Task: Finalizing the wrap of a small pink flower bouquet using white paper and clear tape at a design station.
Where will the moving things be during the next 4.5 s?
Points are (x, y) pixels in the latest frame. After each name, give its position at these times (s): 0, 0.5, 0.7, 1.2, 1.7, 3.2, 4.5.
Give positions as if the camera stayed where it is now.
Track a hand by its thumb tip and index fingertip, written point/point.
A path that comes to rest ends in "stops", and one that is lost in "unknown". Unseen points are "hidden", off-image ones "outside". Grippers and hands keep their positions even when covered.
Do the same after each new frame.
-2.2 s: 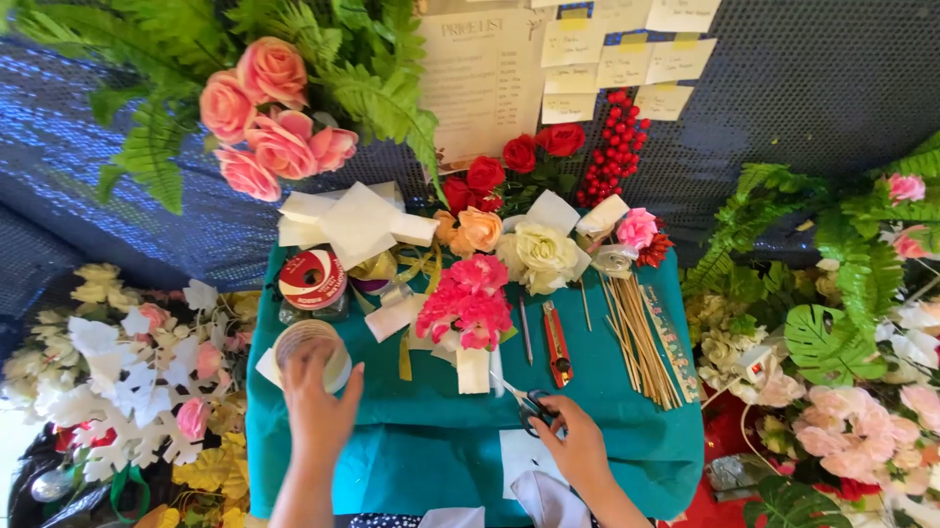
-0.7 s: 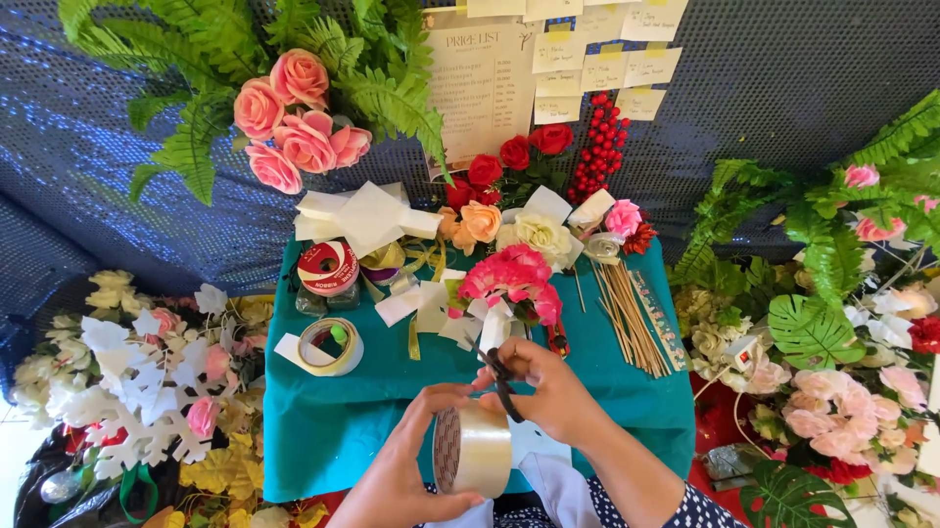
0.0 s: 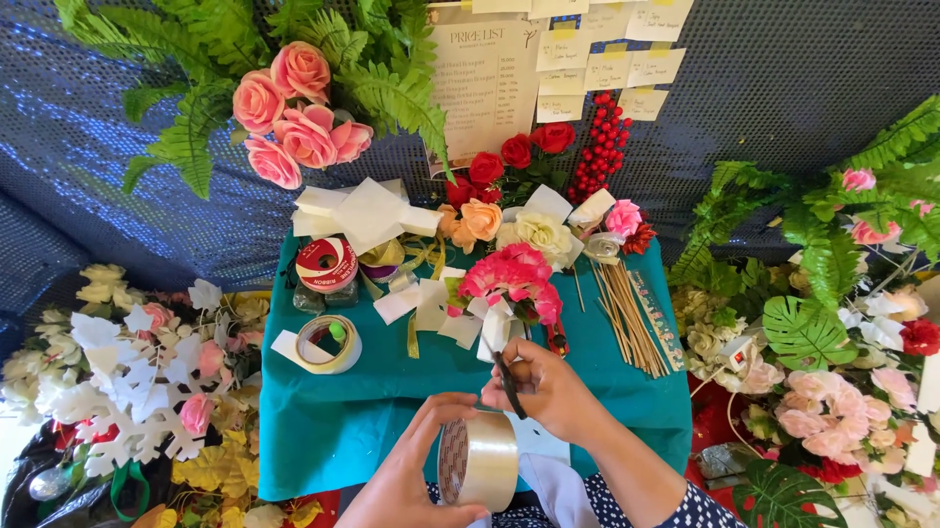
clear tape roll: (477, 459) (481, 461) (484, 457) (485, 465) (488, 476) (452, 494) (349, 347)
black-handled scissors: (508, 383) (503, 383) (517, 371) (522, 362) (525, 370) (543, 453) (607, 397)
left hand: (494, 498)/(485, 410) (499, 496)/(497, 417) (501, 486)/(493, 413) (501, 491)/(500, 431) (508, 503)/(490, 381) outside/(478, 390) (372, 359)/(340, 272)
right hand: (482, 400)/(504, 378) (486, 400)/(510, 383) (493, 382)/(502, 364) (497, 375)/(521, 358) (497, 387)/(513, 362) (540, 495)/(558, 483) (603, 422)/(606, 415)

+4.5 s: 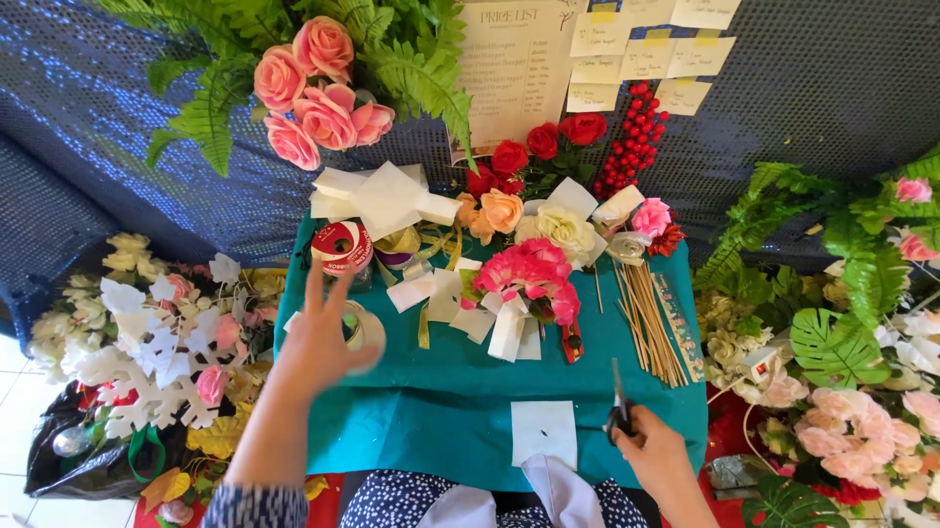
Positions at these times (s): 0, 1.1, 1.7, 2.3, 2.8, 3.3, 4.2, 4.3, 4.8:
clear tape roll: (357, 340) (427, 322) stops
black-handled scissors: (618, 406) (608, 354) stops
pink bouquet with white wrap: (523, 289) (523, 289) (523, 289) (523, 289) (522, 283) (454, 309) (411, 346) (412, 346) (421, 340)
strip of clear tape: hidden hidden (527, 405) (571, 385) (573, 397) (552, 329) hidden hidden hidden
left hand: (379, 353)/(352, 262) (437, 406)/(418, 348) (498, 457)/(493, 390) (510, 384)/(484, 342) (508, 336)/(495, 318) (463, 372)/(448, 346) (462, 396)/(440, 374) stops
right hand: (613, 432)/(617, 424) (603, 382)/(607, 366) (526, 406)/(520, 388) (582, 417)/(582, 394) (571, 440)/(583, 412) (524, 375)/(552, 342) (460, 413)/(479, 353) (457, 420)/(466, 361) (467, 427)/(477, 368)

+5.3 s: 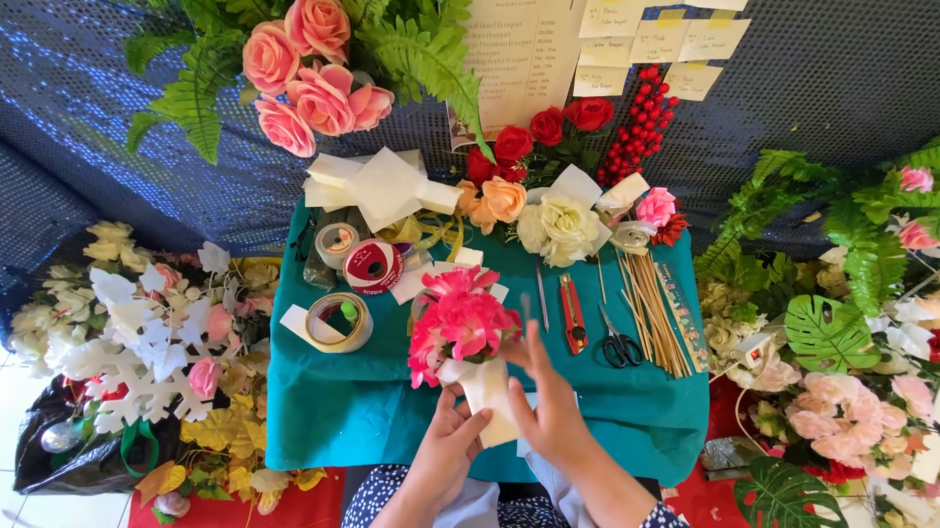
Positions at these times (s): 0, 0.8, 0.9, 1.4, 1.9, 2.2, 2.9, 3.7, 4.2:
pink bouquet with white wrap: (468, 343) (473, 349) (474, 351) (478, 354) (480, 358) (441, 343) (405, 368) (391, 369) (399, 373)
strip of clear tape: (526, 308) (566, 282) (548, 294) (579, 277) (585, 277) (559, 317) (557, 309) hidden hidden
left hand: (486, 406)/(476, 383) (484, 412)/(474, 381) (485, 412)/(471, 383) (487, 415)/(479, 384) (496, 420)/(484, 389) (469, 400)/(452, 373) (469, 379)/(449, 358) (453, 376)/(417, 353) (459, 381)/(423, 356)
right hand: (507, 381)/(532, 321) (511, 374)/(567, 302) (505, 378)/(552, 308) (528, 357)/(583, 293) (519, 361)/(583, 294) (503, 400)/(562, 332) (498, 392)/(558, 323) (533, 379)/(529, 368) (500, 395)/(502, 386)

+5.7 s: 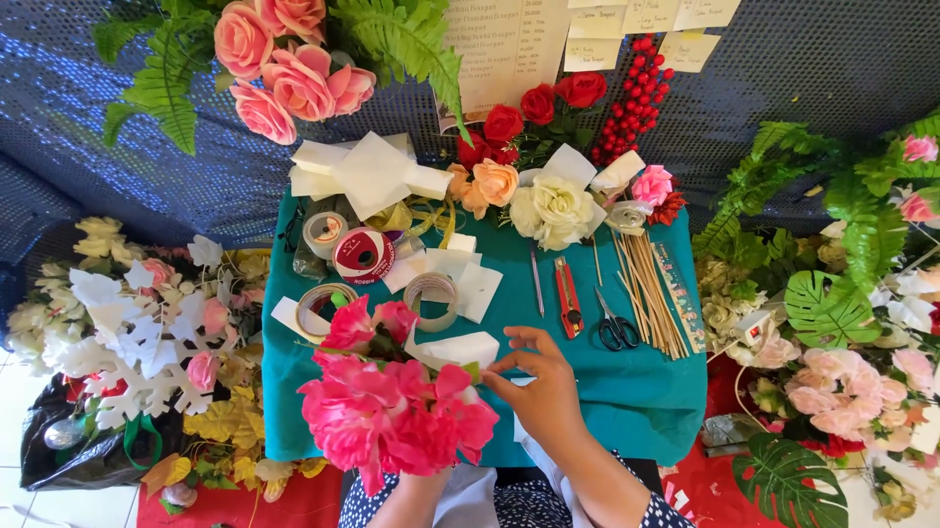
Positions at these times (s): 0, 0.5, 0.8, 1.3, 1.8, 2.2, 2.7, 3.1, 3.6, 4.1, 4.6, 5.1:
pink bouquet with white wrap: (399, 393) (394, 352) (400, 340) (411, 328) (443, 316) (455, 310) (452, 315) (449, 316) (457, 316) (484, 303) (534, 289) (544, 284)
left hand: (447, 429)/(422, 404) (442, 369)/(419, 342) (465, 376)/(436, 349) (455, 367)/(444, 347) (483, 389)/(473, 361) (505, 426)/(473, 356) (469, 381)/(471, 367) (487, 387)/(470, 360) (471, 380)/(472, 377) (509, 423)/(483, 378) (462, 410)/(460, 390) (446, 419)/(448, 417)
right hand: (478, 374)/(486, 372) (474, 385)/(484, 364) (473, 386)/(481, 374) (480, 379)/(473, 363) (483, 378)/(480, 363) (492, 374)/(486, 359) (489, 377)/(482, 363) (486, 382)/(481, 367) (490, 381)/(483, 367) (514, 366)/(490, 360) (558, 358)/(521, 343) (561, 343)/(533, 330)

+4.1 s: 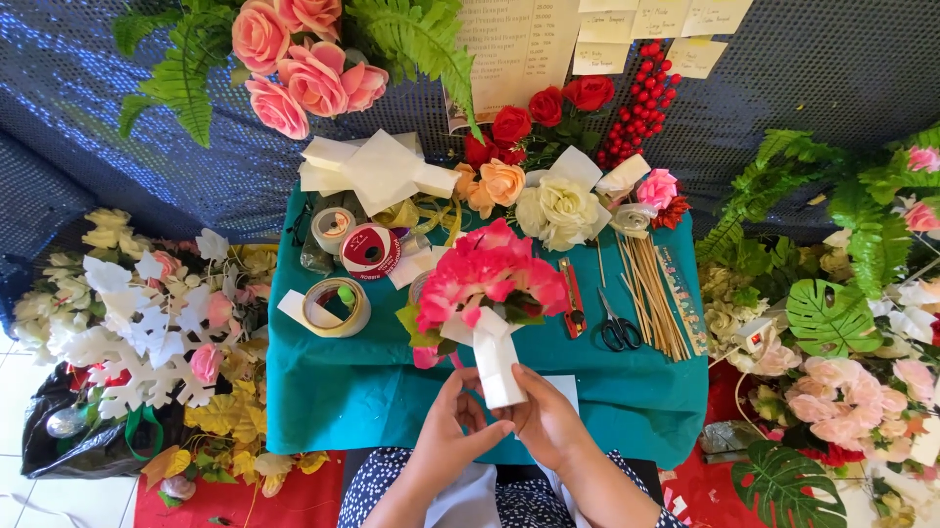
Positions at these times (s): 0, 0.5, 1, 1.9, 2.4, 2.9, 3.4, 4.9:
pink bouquet with white wrap: (489, 302) (539, 289) (549, 285) (509, 277) stops
white paper square with a slit: (558, 399) (558, 399) (558, 399) (558, 399) (544, 401) (513, 406) (509, 387) (520, 295)
left hand: (512, 422)/(487, 377) (465, 408)/(464, 388) (448, 418)/(450, 416) (451, 413)/(451, 414) (453, 415)/(452, 413) (479, 424)/(472, 403) (484, 399)/(477, 402) (493, 336)/(492, 313)
right hand: (518, 366)/(494, 360) (563, 359)/(525, 344) (565, 344)/(537, 331) (525, 349)/(530, 327) (536, 450)/(539, 417) (535, 415)/(523, 402) (532, 413)/(526, 394) (532, 339)/(532, 316)

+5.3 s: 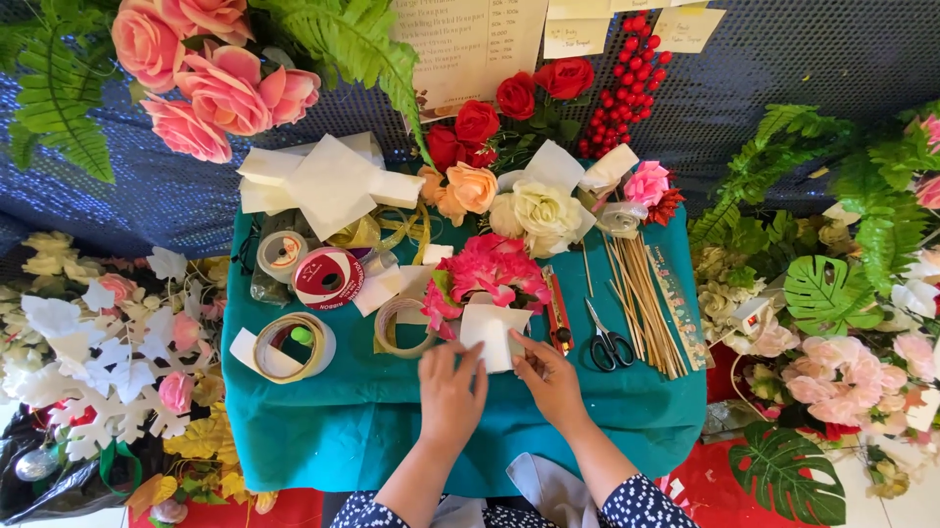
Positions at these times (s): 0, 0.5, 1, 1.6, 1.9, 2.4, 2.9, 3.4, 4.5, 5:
left hand: (482, 361)/(481, 343) (500, 365)/(504, 328) (500, 363)/(500, 327) (485, 367)/(479, 333) (484, 368)/(480, 335) (492, 372)/(479, 335) (492, 372)/(479, 335) (493, 376)/(480, 337) (390, 429)/(352, 402) (386, 437)/(342, 412)
right hand: (515, 361)/(514, 332) (515, 360)/(514, 329) (512, 360)/(516, 319) (509, 361)/(506, 322) (506, 364)/(503, 333) (504, 366)/(502, 339) (504, 368)/(502, 341) (505, 364)/(501, 341) (544, 422)/(544, 441) (540, 430)/(541, 446)

